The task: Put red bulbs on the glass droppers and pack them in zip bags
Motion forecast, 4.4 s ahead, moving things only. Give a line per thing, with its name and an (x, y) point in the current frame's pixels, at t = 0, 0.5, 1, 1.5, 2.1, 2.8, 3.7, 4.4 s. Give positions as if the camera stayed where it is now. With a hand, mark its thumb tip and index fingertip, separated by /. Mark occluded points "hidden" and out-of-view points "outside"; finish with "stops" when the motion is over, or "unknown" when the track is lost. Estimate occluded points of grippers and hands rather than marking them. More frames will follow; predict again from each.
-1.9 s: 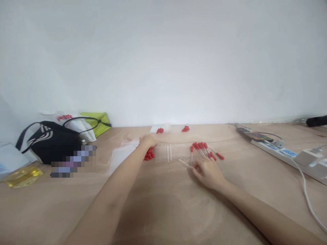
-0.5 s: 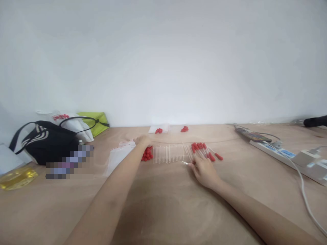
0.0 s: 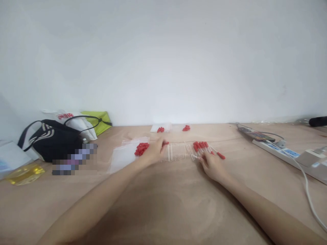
glass dropper tube: (199, 158) (182, 170) (181, 172) (184, 167) (182, 172) (180, 177) (206, 151) hidden
red rubber bulb: (166, 143) (171, 169) (171, 172) (171, 170) (173, 175) (171, 178) (201, 143) hidden
left hand: (165, 146)/(166, 145) (171, 171)/(174, 172) (172, 173)/(175, 177) (172, 172)/(175, 173) (173, 175)/(177, 179) (174, 180)/(175, 182) (169, 173)/(172, 172) (168, 172)/(172, 171)
right hand: (200, 157)/(202, 162) (185, 172)/(181, 174) (184, 174)/(177, 174) (187, 170)/(181, 170) (185, 173)/(178, 175) (181, 176)/(179, 182) (203, 147)/(204, 149) (199, 153)/(202, 158)

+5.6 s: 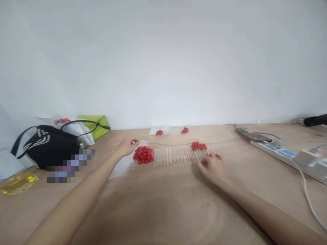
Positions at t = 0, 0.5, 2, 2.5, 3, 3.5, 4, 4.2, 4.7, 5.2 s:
glass dropper tube: (199, 160) (201, 163) (182, 163) (181, 170) (182, 173) (182, 178) (190, 162) (205, 148) hidden hidden
red rubber bulb: hidden (138, 143) (171, 165) (171, 169) (170, 174) (172, 179) (182, 156) (201, 141) hidden hidden
left hand: (140, 143)/(139, 145) (144, 147)/(143, 149) (172, 168)/(173, 169) (172, 170)/(176, 172) (175, 174)/(176, 177) (176, 180)/(177, 181) (172, 175)/(173, 166) (172, 175)/(174, 175) (172, 175)/(174, 174) (166, 166)/(167, 168)
right hand: (200, 161)/(202, 168) (202, 165)/(204, 171) (186, 167)/(185, 170) (185, 171)/(182, 174) (186, 173)/(183, 175) (182, 176)/(182, 184) (193, 162)/(192, 167) (204, 148)/(204, 150) (194, 151)/(195, 156) (191, 152)/(192, 154)

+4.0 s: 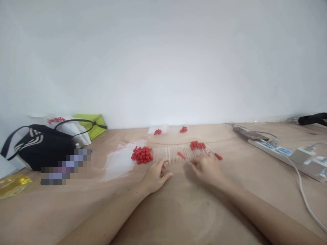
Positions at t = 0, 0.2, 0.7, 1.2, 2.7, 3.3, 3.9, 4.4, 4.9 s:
glass dropper tube: (189, 161) (204, 147) hidden hidden hidden hidden hidden hidden hidden
red rubber bulb: (181, 155) (200, 140) hidden hidden hidden hidden hidden hidden hidden
glass dropper tube: hidden hidden hidden hidden (178, 170) (180, 175) (180, 180) (180, 178) (196, 151)
red rubber bulb: hidden hidden hidden hidden (167, 168) (168, 176) (169, 181) (170, 179) (191, 143)
left hand: (171, 174)/(172, 166) (171, 175)/(173, 174) (171, 174)/(173, 174) (165, 166)/(166, 167) (169, 171)/(172, 171) (174, 178)/(176, 179) (175, 182)/(174, 182) (175, 180)/(175, 180) (166, 176)/(166, 174)
right hand: (192, 162)/(191, 166) (203, 148)/(202, 149) (193, 150)/(193, 155) (190, 151)/(191, 153) (183, 171)/(179, 174) (185, 174)/(180, 176) (182, 177)/(181, 184) (180, 178)/(180, 185) (193, 149)/(194, 152)

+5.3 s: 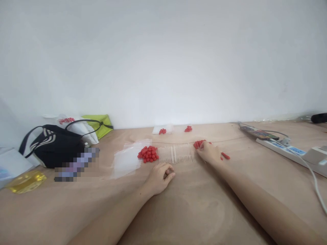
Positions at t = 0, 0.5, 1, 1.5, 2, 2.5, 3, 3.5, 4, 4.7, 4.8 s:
glass dropper tube: hidden hidden hidden (209, 153) (196, 160) (189, 167) (190, 173) (191, 177) (188, 175) (196, 153) (195, 153)
red rubber bulb: hidden hidden hidden (152, 142) (174, 160) (179, 166) (180, 173) (179, 178) (179, 173) (192, 145) (192, 145)
left hand: (173, 175)/(173, 173) (174, 175)/(174, 174) (153, 143)/(154, 143) (153, 148)/(153, 147) (174, 160)/(174, 156) (180, 168)/(179, 165) (182, 174)/(185, 176) (184, 178)/(186, 180) (182, 175)/(185, 175) (179, 172)/(179, 175) (178, 172)/(180, 175)
right hand: (200, 149)/(201, 150) (191, 151)/(194, 154) (194, 149)/(196, 154) (208, 155)/(211, 160) (200, 163)/(195, 162) (194, 171)/(190, 173) (193, 172)/(188, 175) (195, 176)/(191, 179) (189, 177)/(186, 181) (193, 148)/(194, 150) (193, 147)/(194, 151)

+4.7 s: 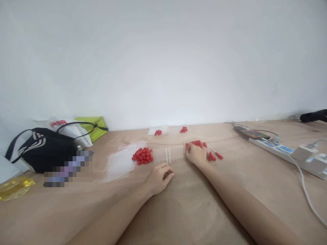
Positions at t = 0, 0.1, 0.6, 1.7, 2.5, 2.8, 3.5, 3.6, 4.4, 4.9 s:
glass dropper tube: hidden hidden hidden (184, 169) (182, 171) (181, 170) (181, 176) (181, 177) (181, 178) (197, 149)
red rubber bulb: hidden hidden hidden (151, 147) (171, 170) (172, 170) (170, 178) (170, 178) (172, 177) (192, 142)
left hand: (172, 174)/(174, 176) (172, 174)/(174, 177) (171, 172)/(172, 174) (152, 148)/(153, 147) (172, 173)/(176, 171) (172, 172)/(176, 172) (174, 178)/(175, 180) (174, 179)/(176, 181) (175, 179)/(176, 180) (174, 181)/(175, 171)
right hand: (188, 149)/(189, 151) (188, 148)/(189, 152) (187, 149)/(185, 150) (188, 169)/(189, 172) (185, 172)/(183, 178) (185, 172)/(182, 177) (185, 175)/(183, 180) (186, 176)/(183, 180) (183, 178)/(184, 182) (196, 151)/(194, 152)

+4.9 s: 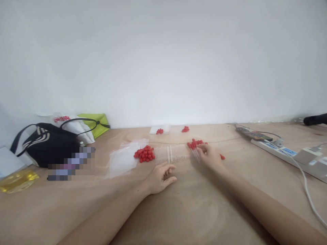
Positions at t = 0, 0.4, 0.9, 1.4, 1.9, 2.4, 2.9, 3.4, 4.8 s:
glass dropper tube: hidden hidden hidden hidden (200, 161) (185, 165) (182, 168) (179, 171) (186, 160)
red rubber bulb: hidden hidden hidden hidden (145, 143) (169, 162) (172, 167) (170, 170) (179, 152)
left hand: (176, 179)/(176, 170) (175, 179)/(176, 178) (175, 179)/(177, 178) (148, 148)/(147, 150) (150, 141)/(149, 141) (167, 163)/(164, 162) (172, 172)/(172, 166) (173, 172)/(176, 173) (167, 169)/(168, 159)
right hand: (198, 150)/(196, 151) (195, 148)/(197, 148) (186, 150)/(188, 149) (186, 150)/(186, 152) (203, 164)/(199, 163) (189, 168)/(189, 171) (186, 170)/(184, 173) (185, 173)/(181, 174) (186, 165)/(184, 169)

